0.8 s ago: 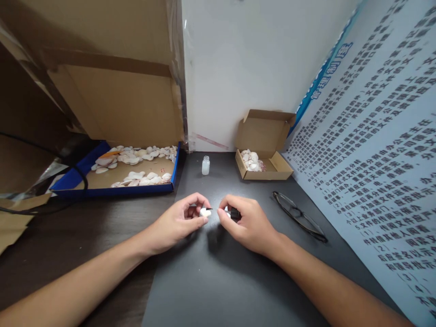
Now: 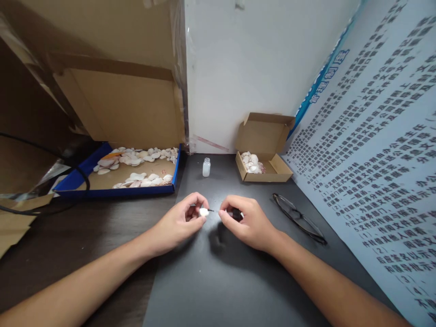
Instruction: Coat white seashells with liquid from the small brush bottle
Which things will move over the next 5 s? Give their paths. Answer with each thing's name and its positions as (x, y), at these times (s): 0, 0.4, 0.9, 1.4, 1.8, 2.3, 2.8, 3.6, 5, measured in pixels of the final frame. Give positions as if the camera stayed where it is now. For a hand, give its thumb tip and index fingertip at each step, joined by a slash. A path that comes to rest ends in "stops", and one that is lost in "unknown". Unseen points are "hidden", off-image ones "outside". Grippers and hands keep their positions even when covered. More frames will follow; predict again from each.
white seashell: (204, 213) (204, 212) (204, 212) (205, 212) (205, 212) (203, 213) (203, 212) (204, 207) (203, 182)
black bottle cap with brush: (233, 214) (232, 214) (232, 216) (231, 219) (231, 215) (231, 217) (230, 214) (223, 200) (221, 177)
left hand: (211, 216)/(207, 213) (211, 215)/(207, 212) (210, 215)/(206, 211) (211, 216)/(207, 213) (211, 215)/(207, 213) (211, 216)/(206, 212) (210, 217)/(206, 213) (206, 210)/(209, 207) (202, 190)/(203, 183)
right hand: (221, 214)/(222, 219) (220, 213)/(222, 218) (220, 215)/(222, 220) (217, 219)/(219, 223) (220, 214)/(222, 219) (218, 215)/(220, 221) (220, 215)/(222, 219) (225, 197)/(222, 198) (226, 178)/(227, 174)

